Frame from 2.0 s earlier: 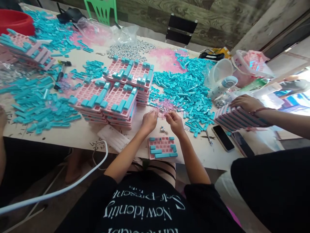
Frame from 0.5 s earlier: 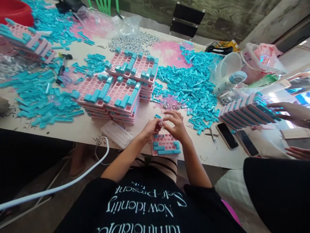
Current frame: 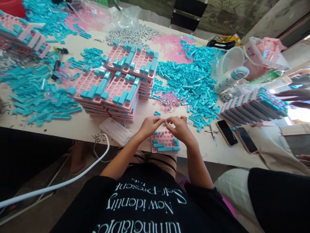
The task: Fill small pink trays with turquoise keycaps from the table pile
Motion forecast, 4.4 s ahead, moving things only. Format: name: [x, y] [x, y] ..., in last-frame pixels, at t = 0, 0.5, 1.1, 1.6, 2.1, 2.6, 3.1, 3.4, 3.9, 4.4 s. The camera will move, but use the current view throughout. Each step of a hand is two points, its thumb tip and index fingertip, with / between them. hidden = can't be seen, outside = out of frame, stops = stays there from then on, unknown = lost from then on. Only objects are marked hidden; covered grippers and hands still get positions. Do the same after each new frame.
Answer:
left hand: [165, 120]/[164, 122] [163, 123]/[164, 125] [166, 128]/[161, 131] [165, 133]/[162, 133] [163, 132]/[160, 132] [164, 133]/[158, 132] [164, 132]/[160, 132] [164, 131]/[161, 132] [160, 129]/[158, 130] [164, 132]/[159, 131]
right hand: [166, 123]/[165, 124] [166, 130]/[165, 126] [165, 133]/[163, 130] [163, 133]/[164, 134] [162, 133]/[163, 135] [163, 132]/[163, 134] [161, 134]/[160, 129] [161, 134]/[161, 133] [161, 132]/[160, 130] [164, 124]/[163, 124]

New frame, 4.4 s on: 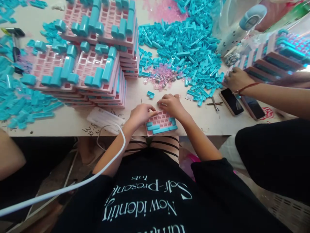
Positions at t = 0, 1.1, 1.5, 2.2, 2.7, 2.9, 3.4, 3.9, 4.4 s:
left hand: [159, 113]/[155, 113] [158, 99]/[158, 103] [155, 102]/[157, 104] [166, 100]/[161, 111] [166, 112]/[159, 114] [166, 112]/[158, 113] [163, 113]/[158, 112] stops
right hand: [160, 105]/[158, 105] [165, 108]/[164, 105] [164, 113]/[162, 115] [166, 111]/[164, 108] [166, 114]/[162, 113] [166, 114]/[163, 115] [164, 114]/[163, 116] [165, 114]/[161, 113] [164, 114]/[163, 116]

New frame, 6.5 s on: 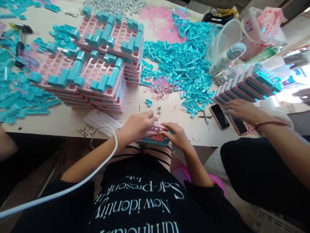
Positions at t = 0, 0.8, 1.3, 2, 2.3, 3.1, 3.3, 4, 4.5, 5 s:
left hand: [158, 133]/[153, 124] [151, 125]/[149, 121] [156, 124]/[154, 122] [163, 120]/[164, 116] [166, 122]/[167, 119] [151, 118]/[159, 112] [157, 122]/[159, 119] [158, 124]/[158, 124] [158, 125]/[157, 125] [147, 135]/[143, 122]
right hand: [160, 132]/[159, 125] [157, 119]/[158, 119] [160, 125]/[159, 123] [163, 123]/[162, 115] [164, 123]/[161, 119] [162, 124]/[161, 121] [161, 124]/[159, 121] [160, 123]/[162, 126] [159, 124]/[160, 127] [160, 122]/[160, 119]

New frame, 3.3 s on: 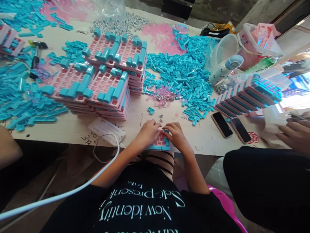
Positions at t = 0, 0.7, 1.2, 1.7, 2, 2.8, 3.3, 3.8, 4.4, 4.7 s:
small pink tray with turquoise keycaps: [157, 140] [157, 141] [158, 140] [156, 138] [156, 133] stops
left hand: [159, 130]/[161, 127] [160, 132]/[160, 132] [160, 133]/[159, 133] [150, 143]/[145, 130] [149, 128]/[144, 119] [149, 117]/[150, 122] [144, 119]/[143, 126] [141, 119]/[145, 123] [146, 128]/[143, 120] [146, 129]/[144, 121]
right hand: [163, 132]/[161, 129] [162, 131]/[164, 134] [161, 132]/[162, 135] [162, 130]/[162, 127] [167, 130]/[166, 130] [152, 122]/[151, 118] [145, 122]/[144, 119] [146, 119]/[145, 119] [143, 122]/[143, 122] [174, 109]/[174, 108]

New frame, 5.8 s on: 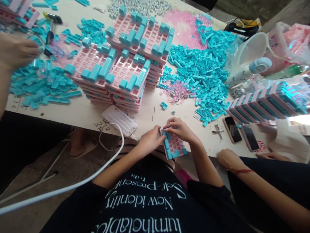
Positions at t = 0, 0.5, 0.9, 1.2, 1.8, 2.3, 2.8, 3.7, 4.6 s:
small pink tray with turquoise keycaps: [173, 143] [174, 143] [174, 143] [174, 143] [174, 143] [172, 156] [166, 167] [163, 168] [158, 169]
left hand: [165, 137]/[162, 130] [163, 131]/[161, 129] [163, 131]/[161, 129] [164, 131]/[161, 131] [164, 131]/[161, 130] [157, 140]/[167, 152] [166, 160]/[162, 161] [165, 172]/[157, 168] [159, 173]/[152, 167]
right hand: [165, 129]/[163, 128] [163, 128]/[161, 128] [164, 128]/[162, 127] [163, 127]/[162, 126] [162, 128]/[162, 127] [159, 139]/[159, 138] [163, 156]/[161, 151] [167, 169]/[165, 164] [160, 172]/[161, 168]

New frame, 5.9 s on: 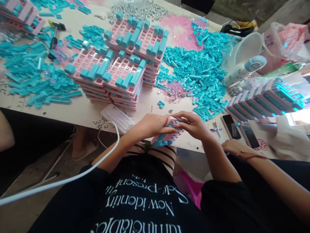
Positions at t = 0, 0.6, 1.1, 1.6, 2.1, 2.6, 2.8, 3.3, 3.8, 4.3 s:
small pink tray with turquoise keycaps: [167, 133] [167, 136] [170, 136] [166, 125] stops
left hand: [176, 130]/[166, 123] [180, 136]/[167, 127] [180, 132]/[169, 129] [160, 123]/[156, 129] [159, 133]/[156, 134] [158, 133]/[161, 131] [160, 130]/[164, 128] [165, 111]/[168, 108] [175, 110]/[176, 109] [167, 116]/[172, 97]
right hand: [174, 124]/[170, 118] [176, 130]/[174, 124] [176, 126]/[174, 122] [223, 121]/[239, 120] [196, 116]/[197, 111] [158, 138]/[156, 132] [160, 136]/[159, 131] [183, 121]/[183, 119] [181, 113]/[179, 109] [171, 115]/[167, 113]

